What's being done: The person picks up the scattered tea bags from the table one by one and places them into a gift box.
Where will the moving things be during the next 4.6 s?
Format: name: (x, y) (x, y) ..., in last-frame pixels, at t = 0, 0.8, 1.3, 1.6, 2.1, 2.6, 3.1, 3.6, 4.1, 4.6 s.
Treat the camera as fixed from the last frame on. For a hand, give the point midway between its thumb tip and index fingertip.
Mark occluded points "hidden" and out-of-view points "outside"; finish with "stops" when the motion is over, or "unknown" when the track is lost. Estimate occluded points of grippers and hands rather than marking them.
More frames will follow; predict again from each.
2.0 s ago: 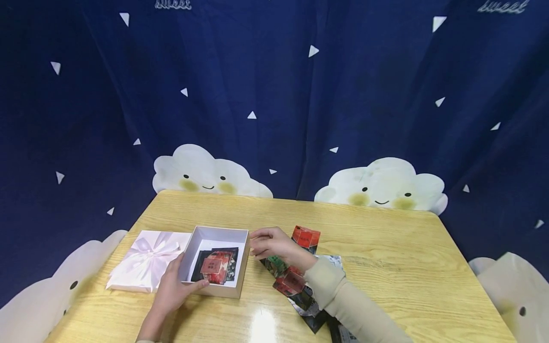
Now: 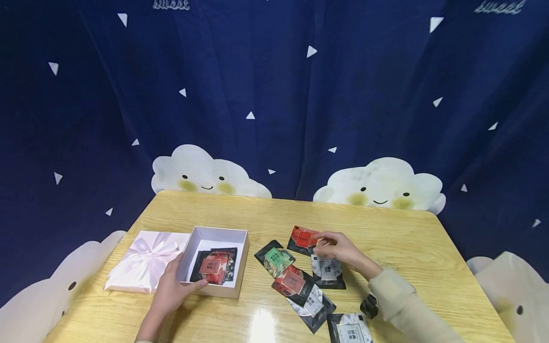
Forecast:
white and black tea bag: (328, 272) (328, 272) (328, 271) (328, 271) (328, 268) (328, 265) (330, 259) (325, 253) (319, 246) (307, 237)
right hand: (316, 243) (333, 258) (335, 264) (337, 266) (338, 263) (342, 255) (345, 249) (341, 244) (335, 238) (323, 228)

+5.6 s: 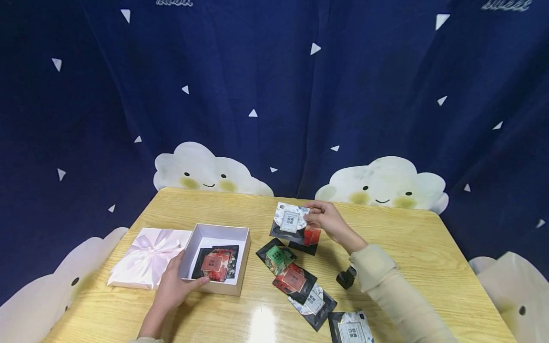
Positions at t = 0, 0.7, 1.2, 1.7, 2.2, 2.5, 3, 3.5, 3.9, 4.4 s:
white and black tea bag: (290, 222) (273, 226) (257, 231) (240, 235) (223, 244) (218, 249) (210, 264) stops
right hand: (305, 213) (288, 216) (272, 220) (255, 224) (239, 231) (235, 235) (242, 235) (256, 235) (265, 237) (283, 240)

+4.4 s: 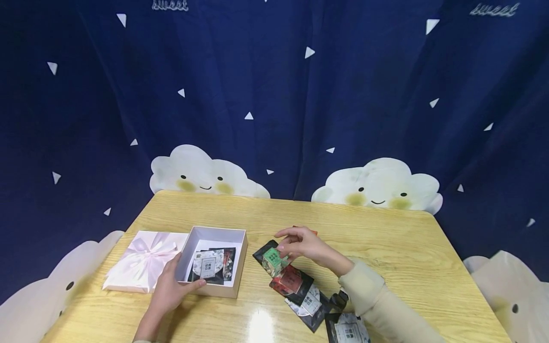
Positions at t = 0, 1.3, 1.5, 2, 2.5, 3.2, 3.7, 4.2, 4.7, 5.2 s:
white and black tea bag: (347, 331) (347, 331) (347, 331) (347, 331) (347, 331) (354, 333) (352, 332) (350, 329) (346, 313) (343, 303)
right hand: (279, 242) (321, 268) (327, 271) (338, 286) (350, 303) (355, 323) (350, 321) (354, 324) (354, 303) (354, 292)

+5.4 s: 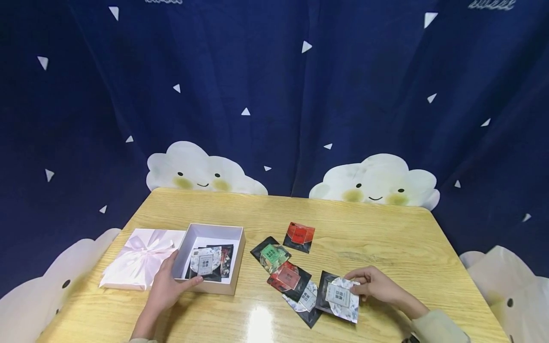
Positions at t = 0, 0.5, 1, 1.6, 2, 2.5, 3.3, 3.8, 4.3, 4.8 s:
white and black tea bag: (337, 296) (325, 285) (311, 274) (295, 262) (285, 253) (272, 243) (244, 230) (228, 236) (213, 243) (202, 261)
right hand: (349, 284) (336, 273) (322, 263) (307, 252) (297, 244) (285, 233) (259, 220) (241, 225) (228, 233) (227, 238)

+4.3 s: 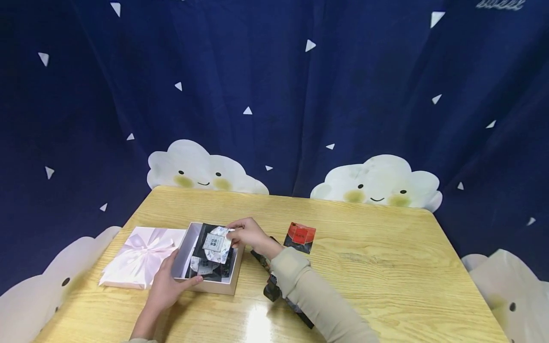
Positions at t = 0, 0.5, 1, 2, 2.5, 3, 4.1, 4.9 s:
white and black tea bag: (214, 243) (202, 261) stops
right hand: (228, 232) (228, 237) (231, 239) (255, 234) (274, 224) (291, 222) (310, 234) (313, 234)

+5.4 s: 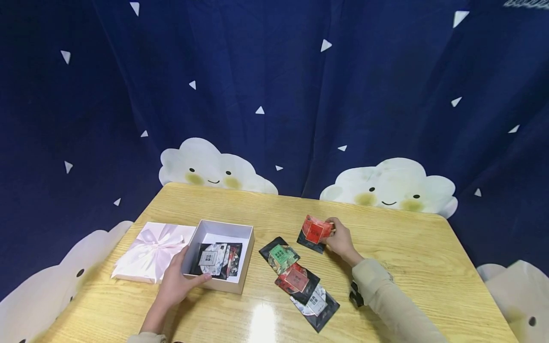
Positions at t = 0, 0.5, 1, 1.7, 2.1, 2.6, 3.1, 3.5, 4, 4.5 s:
red and black tea bag: (315, 233) (313, 233) (313, 230) (305, 226) (298, 222) (287, 221) (269, 222) (254, 225) (233, 235) (218, 246)
right hand: (326, 231) (329, 229) (329, 227) (320, 221) (316, 219) (304, 217) (287, 217) (271, 219) (251, 229) (235, 237)

